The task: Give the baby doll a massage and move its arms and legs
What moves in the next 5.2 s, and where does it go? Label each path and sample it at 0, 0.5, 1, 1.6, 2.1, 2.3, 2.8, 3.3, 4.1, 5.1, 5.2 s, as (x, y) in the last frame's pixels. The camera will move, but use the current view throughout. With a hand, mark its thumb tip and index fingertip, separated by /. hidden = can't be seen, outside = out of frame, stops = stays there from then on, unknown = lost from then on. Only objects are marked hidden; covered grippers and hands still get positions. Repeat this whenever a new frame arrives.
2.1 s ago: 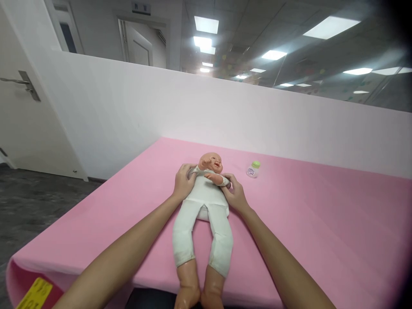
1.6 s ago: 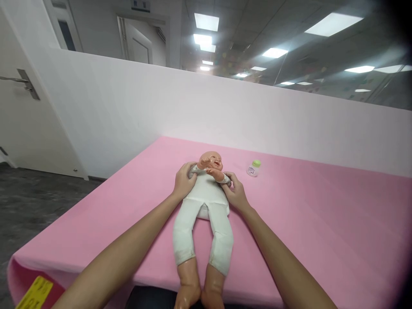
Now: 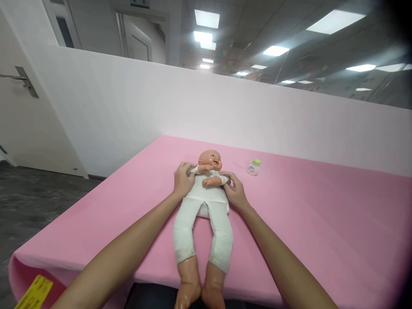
right hand: (223, 180)/(221, 175) (223, 180)/(222, 172) (224, 179)/(222, 171) (222, 180)/(221, 173) (222, 181)/(219, 174) (224, 178)/(223, 172) (231, 174)/(231, 172) (237, 171)/(235, 175) (233, 174)/(232, 172) (233, 173)/(234, 176) (233, 173)/(234, 177)

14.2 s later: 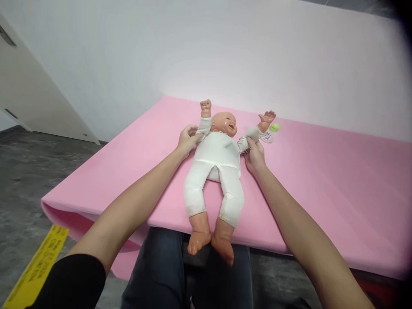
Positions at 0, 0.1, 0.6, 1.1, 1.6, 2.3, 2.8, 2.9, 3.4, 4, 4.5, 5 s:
left hand: (204, 134)/(200, 130) (204, 133)/(200, 130) (204, 136)/(203, 132) (204, 132)/(203, 132) (201, 133)/(199, 135) (197, 147)/(198, 136) (197, 195)/(214, 185) (201, 191)/(217, 182) (202, 181)/(218, 174) (213, 149)/(220, 136) (210, 147)/(229, 134) (211, 146)/(223, 139)
right hand: (246, 136)/(247, 138) (249, 134)/(248, 138) (242, 143)/(245, 142) (247, 134)/(247, 141) (246, 138)/(252, 144) (249, 138)/(252, 142) (247, 138)/(250, 140) (248, 139)/(250, 140) (247, 138)/(249, 140) (248, 138)/(247, 140) (256, 136)/(254, 136) unknown

